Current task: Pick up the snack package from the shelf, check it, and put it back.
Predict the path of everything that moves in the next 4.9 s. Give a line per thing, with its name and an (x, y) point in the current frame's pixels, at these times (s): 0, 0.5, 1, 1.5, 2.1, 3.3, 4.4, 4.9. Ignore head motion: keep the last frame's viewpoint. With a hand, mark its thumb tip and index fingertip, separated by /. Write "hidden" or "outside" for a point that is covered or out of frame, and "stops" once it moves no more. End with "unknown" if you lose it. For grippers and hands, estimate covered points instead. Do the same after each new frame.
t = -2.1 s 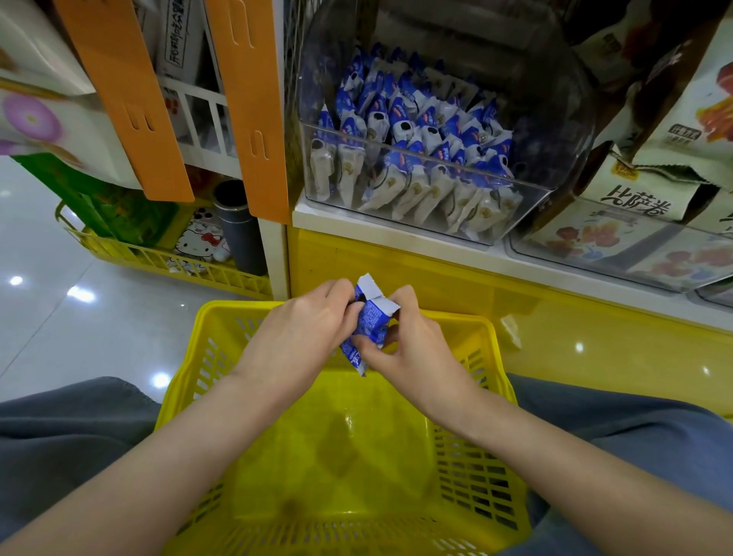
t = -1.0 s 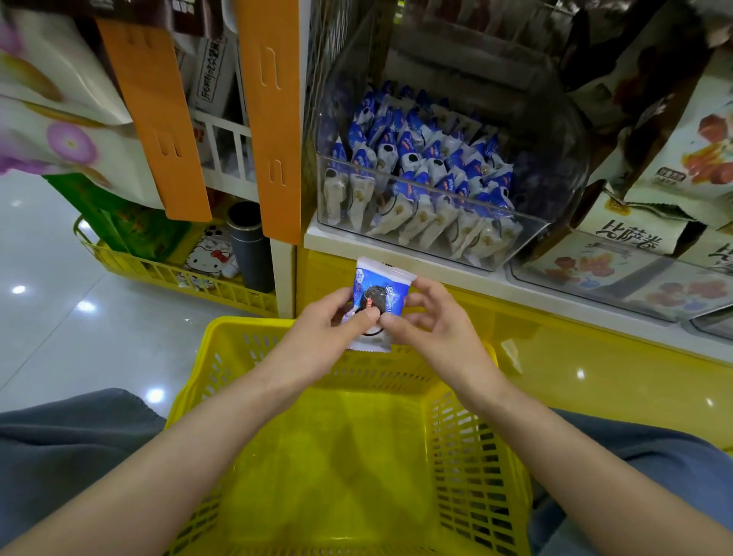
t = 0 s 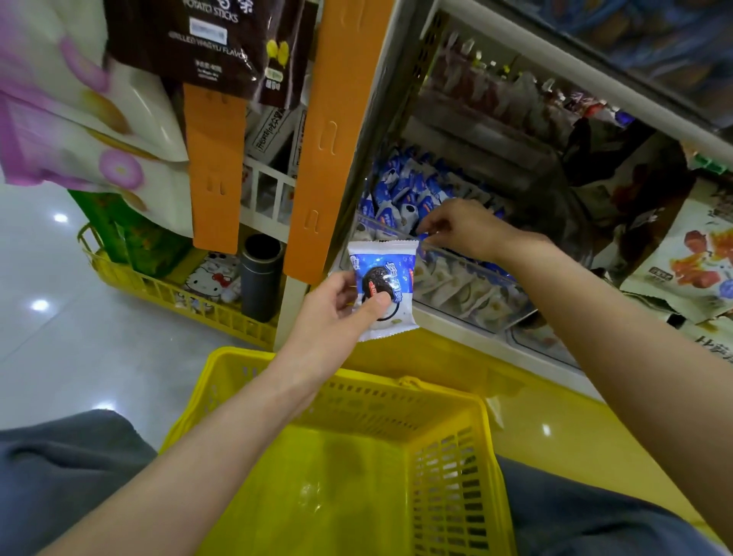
blue and white cookie packet: (384, 289) (376, 276) (407, 309) (427, 323) (432, 216) (402, 251) stops
blue and white cookie packet: (421, 252) (447, 197) (415, 333) (397, 333) (365, 298) (406, 366) (403, 359) (394, 411)
left hand: (388, 291)/(383, 270) (374, 276)/(378, 258) (394, 303)/(404, 291) (420, 323)/(414, 328) (362, 283)/(363, 288) (412, 371)/(409, 339) (399, 359)/(392, 341) (398, 382)/(398, 379)
right hand: (420, 243)/(418, 233) (493, 178)/(484, 178) (442, 302)/(442, 306) (447, 296)/(423, 307) (433, 201)/(444, 211) (418, 347)/(414, 339) (430, 367)/(433, 359) (391, 387)/(395, 377)

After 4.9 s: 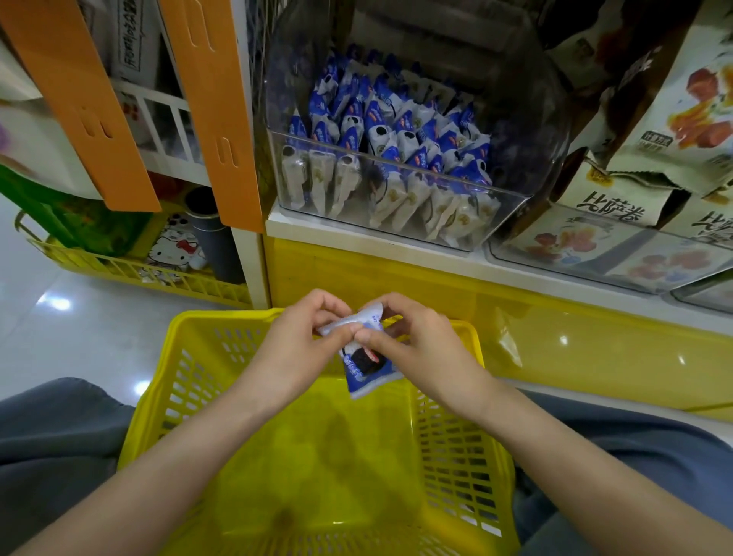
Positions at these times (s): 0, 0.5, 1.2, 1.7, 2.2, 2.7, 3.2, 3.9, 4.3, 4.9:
blue and white cookie packet: (364, 352) (350, 354) (345, 295) (365, 285) (362, 277) (345, 297) (346, 299) (353, 300) (362, 260) (334, 217)
left hand: (360, 322)/(356, 318) (352, 316)/(352, 332) (330, 277)/(351, 297) (352, 291)/(352, 257) (352, 288)/(353, 278) (322, 275)/(328, 285) (313, 281)/(343, 293) (345, 274)/(350, 265) (354, 263)/(354, 247) (328, 219)/(323, 203)
right hand: (349, 329)/(353, 317) (355, 321)/(358, 329) (364, 325)/(363, 320) (376, 272)/(368, 260) (352, 275)/(365, 258) (333, 303)/(349, 277) (333, 304)/(351, 270) (362, 269)/(351, 269) (403, 216)/(390, 222) (378, 153)/(405, 163)

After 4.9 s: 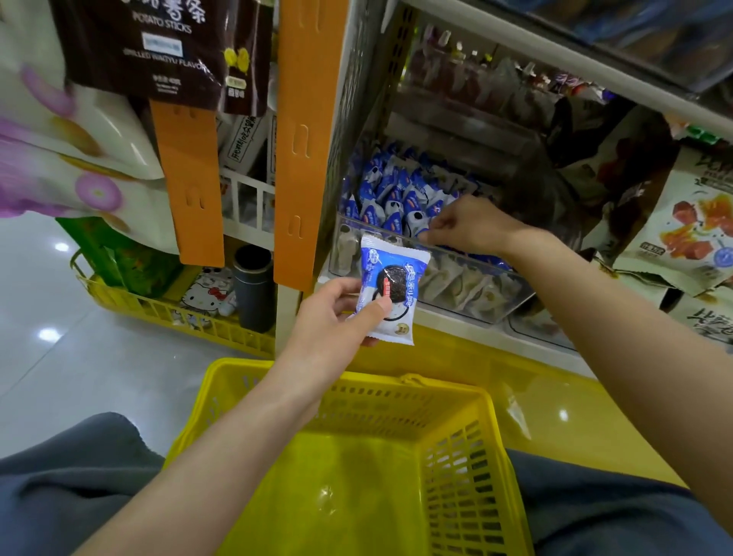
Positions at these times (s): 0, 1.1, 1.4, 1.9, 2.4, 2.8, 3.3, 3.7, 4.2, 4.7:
blue and white cookie packet: (389, 290) (408, 282) (411, 314) (467, 195) (421, 250) (412, 251) (415, 256) stops
blue and white cookie packet: (431, 254) (423, 327) (409, 360) (400, 327) (400, 320) (395, 317) (403, 357) (396, 392) (414, 343) (402, 376)
left hand: (386, 292)/(379, 277) (407, 301)/(403, 280) (435, 335)/(423, 299) (416, 325)/(402, 298) (418, 319)/(398, 288) (408, 304)/(388, 283) (401, 347)/(403, 317) (393, 339)/(390, 360) (405, 348)/(388, 327) (392, 337)/(402, 344)
right hand: (416, 234)/(437, 243) (443, 280)/(427, 279) (426, 294)/(414, 304) (478, 182)/(480, 197) (410, 227)/(422, 239) (411, 214)/(421, 227) (418, 322)/(411, 333) (395, 352)/(394, 358) (437, 330)/(437, 335) (396, 361)/(401, 334)

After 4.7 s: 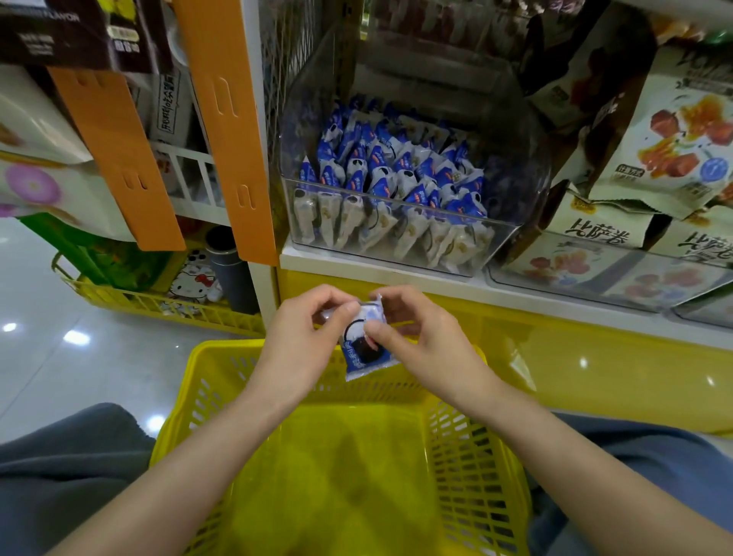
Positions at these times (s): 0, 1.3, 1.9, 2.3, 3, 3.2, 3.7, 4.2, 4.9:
blue and white cookie packet: (365, 339) (370, 296) (372, 316) (381, 314) (368, 335) (368, 341) (378, 314) (377, 305) (369, 269)
left hand: (355, 301)/(365, 307) (342, 283)/(367, 305) (359, 300)/(374, 295) (382, 318)/(371, 304) (357, 312)/(358, 324) (363, 313)/(363, 314) (366, 297)/(382, 301) (381, 304)/(381, 280) (372, 272)/(370, 263)
right hand: (361, 325)/(365, 297) (390, 297)/(388, 298) (389, 297)/(374, 289) (383, 302)/(386, 291) (355, 338)/(372, 307) (355, 342)/(367, 311) (364, 317)/(391, 281) (385, 294)/(383, 284) (412, 183)/(419, 189)

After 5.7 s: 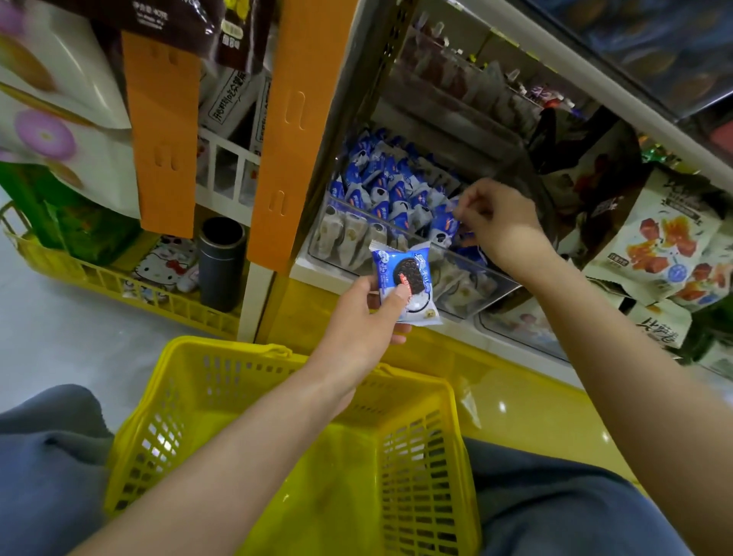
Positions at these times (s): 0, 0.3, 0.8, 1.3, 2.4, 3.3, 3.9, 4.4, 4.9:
blue and white cookie packet: (404, 283) (415, 293) (410, 347) (421, 360) (445, 237) (420, 258) stops
blue and white cookie packet: (447, 229) (495, 246) (417, 371) (394, 390) (396, 330) (395, 331) (400, 361) (391, 402) (402, 388)
left hand: (402, 277)/(401, 274) (410, 291)/(417, 294) (401, 339)/(406, 346) (439, 359)/(419, 355) (386, 303)/(391, 303) (383, 303)/(385, 301) (391, 344)/(397, 335) (392, 355)/(393, 367) (403, 398)/(388, 381)
right hand: (455, 207)/(457, 210) (546, 222)/(554, 222) (437, 344)/(445, 347) (425, 355)/(406, 350) (433, 226)/(451, 219) (402, 238)/(410, 237) (418, 336)/(415, 328) (396, 369)/(396, 377) (421, 364)/(422, 372)

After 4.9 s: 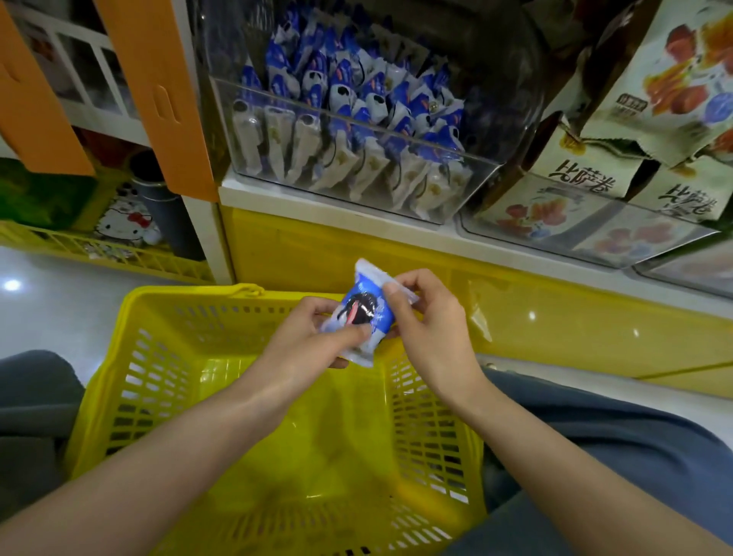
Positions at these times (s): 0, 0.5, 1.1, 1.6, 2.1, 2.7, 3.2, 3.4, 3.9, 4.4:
blue and white cookie packet: (365, 312) (325, 341) (340, 337) (318, 317) (347, 328) (341, 347) (338, 357) (346, 350) (330, 324) (359, 336)
left hand: (368, 322)/(353, 306) (318, 314)/(325, 322) (325, 309)/(318, 314) (315, 309)/(326, 307) (343, 336)/(335, 306) (334, 328)/(327, 319) (330, 323)/(312, 333) (340, 332)/(331, 323) (340, 323)/(341, 322) (363, 332)/(375, 310)
right hand: (387, 283)/(387, 291) (326, 352)/(344, 301) (342, 318)/(346, 323) (323, 347)/(328, 339) (353, 319)/(348, 314) (329, 348)/(354, 333) (327, 359)/(340, 341) (339, 343)/(354, 330) (339, 340)/(335, 320) (369, 302)/(365, 300)

